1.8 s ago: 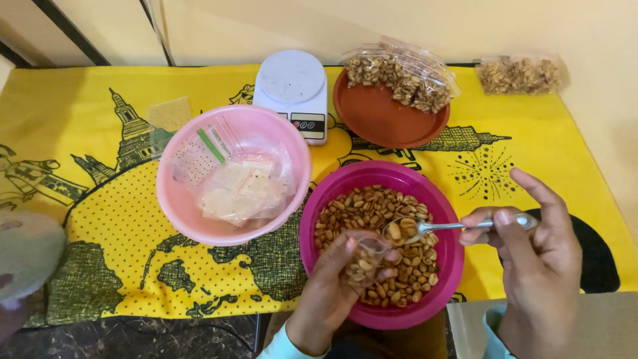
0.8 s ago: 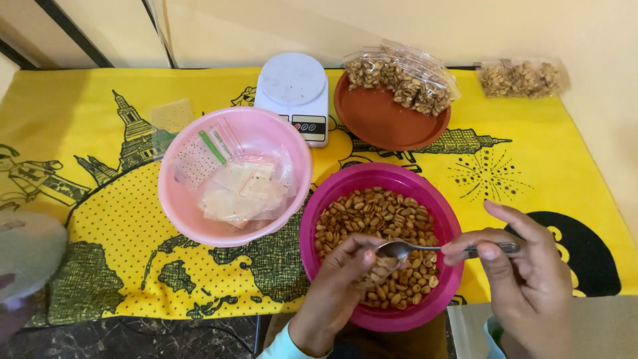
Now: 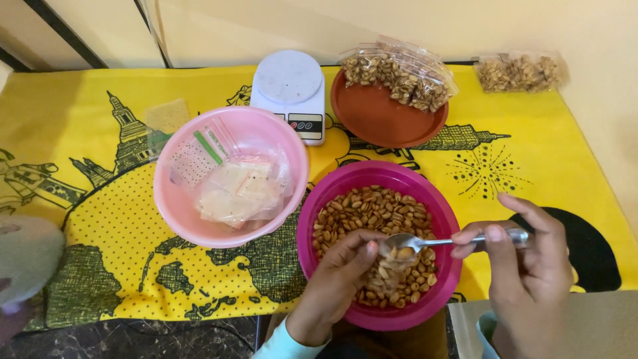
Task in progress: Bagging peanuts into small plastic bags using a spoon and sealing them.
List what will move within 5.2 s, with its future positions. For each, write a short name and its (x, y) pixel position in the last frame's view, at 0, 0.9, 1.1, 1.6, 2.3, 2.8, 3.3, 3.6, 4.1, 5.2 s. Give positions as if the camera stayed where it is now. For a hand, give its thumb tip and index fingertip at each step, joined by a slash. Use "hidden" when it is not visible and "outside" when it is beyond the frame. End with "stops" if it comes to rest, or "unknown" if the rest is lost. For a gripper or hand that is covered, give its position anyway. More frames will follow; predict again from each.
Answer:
metal spoon: (451, 241) (441, 233) (437, 230) (390, 235) stops
small clear zip bag: (390, 267) (367, 255) (366, 251) (374, 184) (394, 118) (396, 123) (403, 121) stops
left hand: (374, 245)/(387, 243) (374, 250)/(365, 221) (372, 248)/(363, 218) (391, 186)/(385, 169) (393, 99)/(404, 96) (396, 109)/(396, 102) (406, 113)/(408, 110) (401, 110)/(410, 100) (404, 113)/(410, 108) (395, 109)/(375, 81)
right hand: (492, 229)/(502, 201) (468, 227)/(476, 206) (465, 222)/(475, 203) (399, 194)/(401, 187) (414, 108)/(416, 104) (412, 111)/(412, 110) (411, 118)/(411, 114) (411, 115)/(413, 107) (415, 128)/(421, 118) (406, 136)/(405, 109)

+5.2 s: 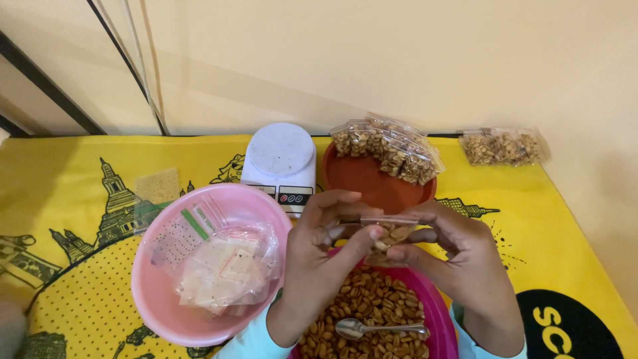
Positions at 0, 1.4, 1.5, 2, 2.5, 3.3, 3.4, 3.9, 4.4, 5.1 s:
metal spoon: (380, 328) (380, 328) (380, 328) (380, 328) (380, 328) (380, 328) (380, 328) (380, 328) (380, 328) (368, 339)
small clear zip bag: (389, 239) (393, 243) (397, 238) (393, 236) (395, 238) (418, 195) (488, 156) (420, 176) (416, 180) (416, 180)
left hand: (378, 230)/(358, 199) (386, 241)/(380, 230) (383, 235)/(385, 218) (395, 248)/(381, 229) (393, 238)/(386, 231) (367, 218)/(363, 184) (347, 211)/(347, 182) (317, 208)/(311, 219) (187, 245)/(234, 255) (230, 253)/(225, 249)
right hand: (390, 250)/(390, 221) (391, 252)/(383, 226) (399, 241)/(391, 223) (412, 227)/(397, 214) (419, 223)/(410, 193) (420, 220)/(414, 204) (483, 178)/(486, 157) (416, 188)/(420, 183) (490, 171)/(490, 180) (386, 350)/(384, 338)

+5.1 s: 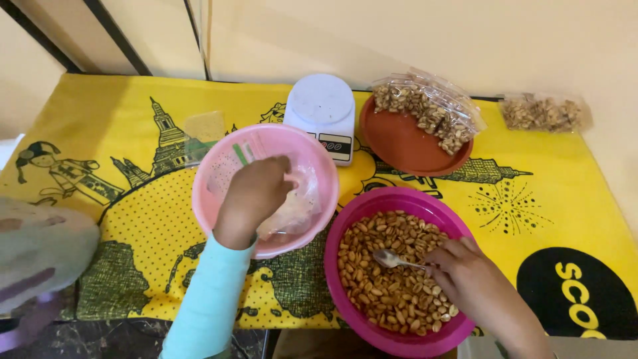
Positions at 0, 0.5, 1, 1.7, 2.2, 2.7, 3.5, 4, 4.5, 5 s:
metal spoon: (412, 264) (424, 267) (424, 267) (415, 263) (415, 267) (422, 266) (424, 274) (441, 287) (439, 287) (434, 302)
small clear zip bag: hidden hidden hidden hidden (289, 194) (284, 197) (287, 199) (409, 286) (412, 284) (412, 280)
left hand: (291, 179)/(285, 177) (281, 197)/(283, 186) (277, 193)/(281, 181) (287, 191)/(287, 193) (282, 189)/(291, 176) (276, 186)/(278, 189) (284, 191)/(285, 194) (406, 296)/(419, 271) (427, 312)/(417, 301) (421, 309)/(420, 301)
right hand: (428, 274)/(425, 265) outside unknown

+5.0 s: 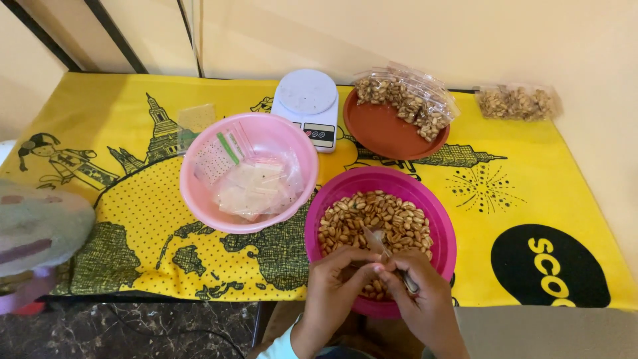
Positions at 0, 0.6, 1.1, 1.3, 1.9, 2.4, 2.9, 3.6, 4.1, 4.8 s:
metal spoon: (397, 264) (395, 266) (393, 262) (391, 260) (407, 260) (415, 279) (443, 293) (429, 281) (442, 232) (433, 250)
small clear zip bag: (375, 242) (377, 243) (377, 245) (376, 248) (386, 259) (392, 272) (376, 265) (382, 281) (362, 261) (363, 261)
left hand: (381, 265)/(380, 259) (380, 272)/(381, 261) (375, 272)/(371, 259) (373, 269)/(371, 267) (380, 273)/(385, 248) (400, 284)/(404, 256) (391, 279)/(386, 240) (397, 294)/(398, 261) (380, 271)/(372, 236) (380, 269)/(374, 235)
right hand: (382, 274)/(384, 268) (383, 275)/(387, 280) (384, 273)/(386, 275) (382, 270)/(383, 272) (399, 263)/(400, 266) (404, 274)/(403, 276) (468, 305)/(464, 294) (434, 277)/(423, 273) (463, 247)/(457, 232) (466, 241)/(463, 222)

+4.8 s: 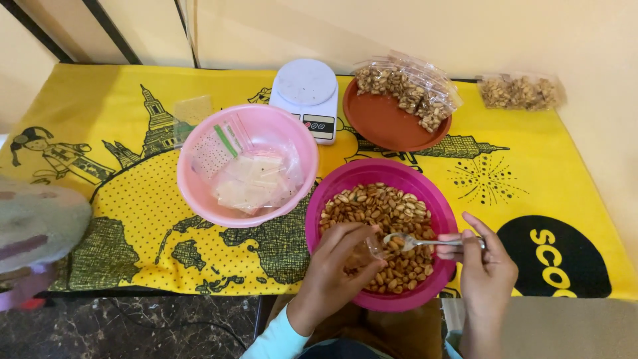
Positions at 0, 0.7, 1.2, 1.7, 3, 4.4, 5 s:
metal spoon: (435, 242) (405, 261) (410, 234) (435, 236) (405, 245) (441, 233) (396, 231)
small clear zip bag: (365, 253) (365, 258) (360, 249) (359, 247) (358, 243) (359, 243) (336, 227)
left hand: (382, 262)/(377, 227) (386, 263)/(378, 234) (377, 256)/(369, 227) (378, 254)/(367, 224) (374, 248)/(365, 216) (376, 249)/(364, 217) (354, 236)/(328, 201)
right hand: (469, 232)/(466, 213) (423, 274)/(419, 251) (430, 232)/(426, 214) (460, 225)/(464, 207) (423, 234)/(429, 208) (467, 241)/(469, 222) (416, 220)/(409, 202)

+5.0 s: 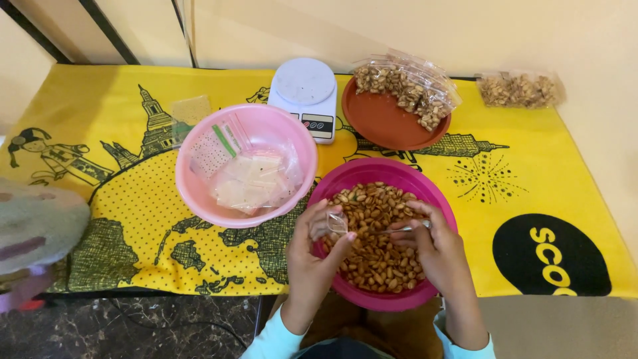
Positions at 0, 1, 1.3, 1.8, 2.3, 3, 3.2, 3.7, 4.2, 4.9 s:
metal spoon: (395, 230) (398, 249) (404, 246) (430, 253) (439, 253) (446, 240) (441, 227) (398, 238) (415, 234) (439, 227)
small clear zip bag: (334, 227) (362, 245) (362, 247) (384, 247) (382, 250) (372, 243) (357, 234) (341, 222) (340, 226) (372, 250)
left hand: (352, 236)/(326, 201) (381, 249)/(366, 217) (381, 249)/(365, 217) (388, 269)/(376, 219) (383, 266)/(384, 234) (372, 251)/(382, 231) (339, 227)/(369, 227) (330, 222)/(343, 199) (322, 218)/(339, 197) (366, 235)/(384, 234)
right hand: (415, 220)/(408, 202) (416, 258)/(413, 228) (426, 264)/(415, 239) (451, 261)/(440, 242) (480, 265)/(468, 254) (493, 257)/(487, 246) (469, 236)/(466, 220) (412, 230)/(400, 213) (440, 224)/(429, 204) (476, 219)/(463, 196)

